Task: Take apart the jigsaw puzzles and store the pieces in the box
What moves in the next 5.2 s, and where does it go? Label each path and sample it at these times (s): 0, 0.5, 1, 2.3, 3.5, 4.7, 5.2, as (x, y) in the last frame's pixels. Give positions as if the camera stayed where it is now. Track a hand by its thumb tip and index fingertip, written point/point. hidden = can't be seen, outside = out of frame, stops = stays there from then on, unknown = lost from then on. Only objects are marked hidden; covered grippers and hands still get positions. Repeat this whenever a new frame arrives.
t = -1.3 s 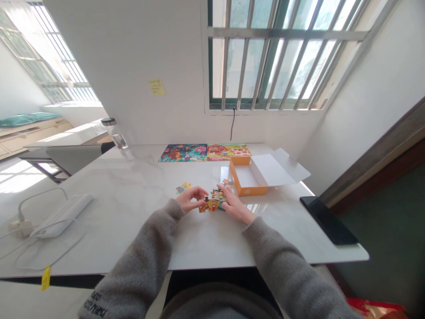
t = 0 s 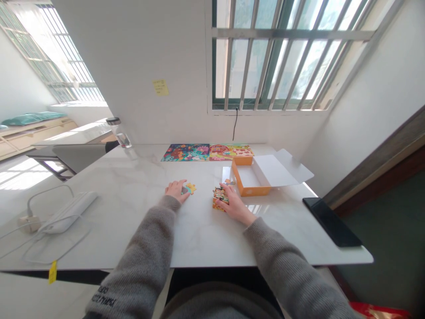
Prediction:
stack of colorful puzzle pieces: (219, 198) (219, 199) (219, 199) (216, 198) (201, 189) (207, 192) (204, 186)
yellow and gray puzzle piece: (189, 189) (194, 186) (205, 198) hidden hidden hidden hidden
left hand: (189, 194)/(187, 182) (194, 187)/(191, 185) (206, 194)/(204, 191) (215, 209)/(215, 188) (203, 201)/(200, 180) (212, 204)/(207, 185) (210, 198)/(202, 179)

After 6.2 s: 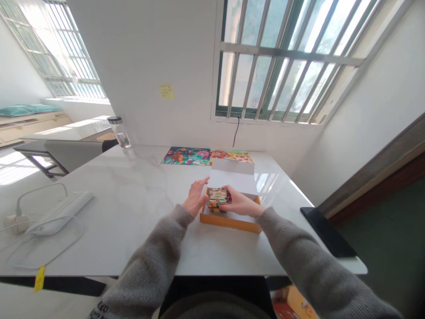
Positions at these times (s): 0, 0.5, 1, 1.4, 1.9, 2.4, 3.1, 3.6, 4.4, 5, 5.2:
stack of colorful puzzle pieces: (218, 198) (215, 201) (215, 201) (215, 201) (215, 202) (216, 202) (202, 203) (152, 194) (145, 190) stops
orange box with white lid: (230, 211) (230, 210) (231, 208) (231, 208) (231, 208) (231, 208) (219, 207) (170, 195) (159, 193) stops
left hand: (210, 196)/(210, 179) (209, 195)/(210, 186) (208, 194)/(208, 186) (207, 196)/(208, 187) (208, 197)/(208, 187) (208, 197)/(208, 187) (195, 196)/(195, 183) (147, 188)/(144, 182) (226, 189)/(221, 178) (218, 172)/(213, 165) (218, 172)/(213, 165)
right hand: (220, 209)/(220, 193) (220, 211)/(219, 190) (231, 206)/(226, 208) (234, 210)/(227, 218) (228, 208)/(225, 214) (225, 211)/(223, 217) (214, 220)/(217, 220) (219, 201)/(211, 200) (245, 185)/(243, 182) (251, 171)/(253, 166) (251, 170)/(254, 166)

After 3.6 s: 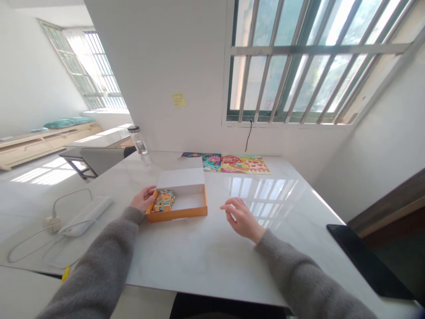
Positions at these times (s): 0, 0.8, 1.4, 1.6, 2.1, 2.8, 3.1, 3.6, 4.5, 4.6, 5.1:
orange box with white lid: (179, 203) (169, 200) stops
farm picture jigsaw puzzle: (244, 164) (244, 164) (244, 164) (244, 164) (247, 163) (251, 187) (252, 199) (251, 204) (244, 221) stops
left hand: (159, 195)/(156, 189) (237, 197)/(232, 186) (229, 179)/(224, 172) (229, 178)/(223, 171) (227, 174)/(223, 171) (222, 205)/(218, 202) (217, 216)/(214, 215) (225, 207)/(226, 196) (224, 208)/(224, 199) (225, 208)/(226, 199) (228, 210)/(230, 202)
right hand: (229, 212)/(220, 211) (258, 194)/(256, 190) (265, 178)/(267, 173) (264, 177)/(268, 172) (270, 173)/(272, 173) (277, 203)/(280, 201) (282, 211)/(284, 209) (267, 199)/(267, 190) (261, 196)/(258, 191) (261, 197)/(259, 193) (266, 188)/(261, 186)

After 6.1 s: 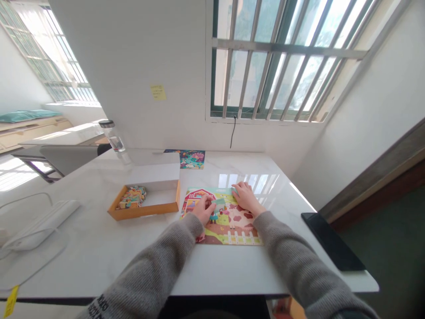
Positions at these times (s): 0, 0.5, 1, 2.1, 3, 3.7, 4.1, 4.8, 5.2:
farm picture jigsaw puzzle: (224, 217) (224, 217) (224, 217) (224, 217) (224, 217) (224, 217) (224, 217) (224, 214) (231, 210)
small bunch of farm puzzle pieces: (219, 204) (216, 199) (219, 203) (217, 201) (215, 204) (213, 245) (213, 252) (216, 247) (216, 215)
pale green puzzle piece: hidden (235, 189) (235, 189) (222, 195) hidden hidden hidden hidden hidden
left hand: (218, 204)/(212, 203) (215, 198)/(209, 199) (218, 204)/(212, 202) (218, 201)/(214, 199) (211, 206)/(210, 207) (213, 247)/(217, 245) (212, 252)/(217, 250) (217, 245)/(217, 246) (215, 215)/(217, 212)
right hand: (234, 191)/(232, 187) (237, 184)/(234, 185) (234, 192)/(232, 188) (222, 201)/(219, 193) (229, 197)/(224, 193) (223, 204)/(222, 196) (226, 200)/(226, 193) (235, 198)/(233, 192) (247, 197)/(249, 192)

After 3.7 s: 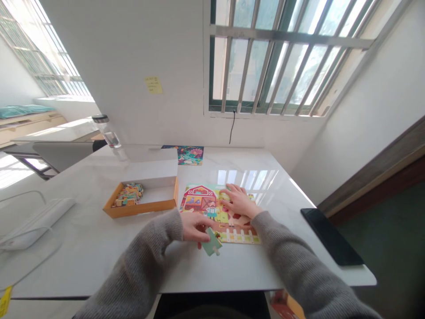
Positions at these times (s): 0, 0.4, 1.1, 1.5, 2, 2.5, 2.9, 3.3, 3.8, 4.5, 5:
farm picture jigsaw puzzle: (218, 214) (218, 214) (223, 212) (230, 207) (228, 202) (230, 197) (234, 194) stops
small bunch of farm puzzle pieces: (212, 243) (212, 249) (215, 244) (215, 212) (212, 196) (209, 193) (217, 207) (222, 200) (222, 204) (222, 201) (221, 199)
fence pattern puzzle piece: hidden hidden hidden hidden hidden hidden hidden (213, 222) (215, 210) (211, 198) (212, 194)
left hand: (212, 244)/(216, 242) (211, 250)/(216, 247) (216, 242)/(216, 243) (214, 212)/(216, 209) (208, 196)/(205, 198) (207, 194)/(201, 198) (216, 209)/(211, 209) (212, 230)/(217, 219) (213, 211)/(216, 209) (213, 202)/(214, 191) (212, 199)/(209, 199)
right hand: (222, 201)/(221, 193) (225, 196)/(225, 189) (234, 194)/(232, 188) (247, 193)/(248, 188) (228, 226)/(220, 204) (214, 230)/(209, 211) (222, 203)/(221, 204) (227, 198)/(226, 199) (225, 201)/(224, 203) (225, 199)/(223, 200) (225, 198)/(223, 198)

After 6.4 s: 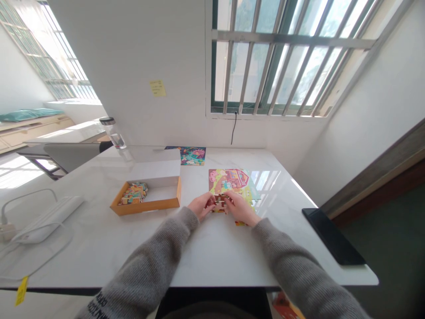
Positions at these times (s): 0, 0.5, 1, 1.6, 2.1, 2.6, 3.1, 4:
small bunch of farm puzzle pieces: (220, 200) (224, 195) (227, 195) (227, 194) (227, 194) (227, 189) (221, 193) (206, 195)
cow pattern puzzle piece: hidden hidden (224, 206) (223, 202) (224, 204) (218, 210) stops
left hand: (214, 206)/(214, 204) (213, 205)/(213, 198) (212, 211)/(216, 202) (215, 202)/(215, 201) (218, 205)/(223, 200) (214, 201)/(212, 204) (220, 205)/(222, 204) (210, 197)/(208, 194)
right hand: (226, 199)/(222, 199) (228, 196)/(226, 196) (231, 194)/(230, 195) (231, 194)/(228, 193) (231, 194)/(228, 195) (231, 191)/(230, 194) (224, 198)/(224, 201) (220, 211)/(222, 208)

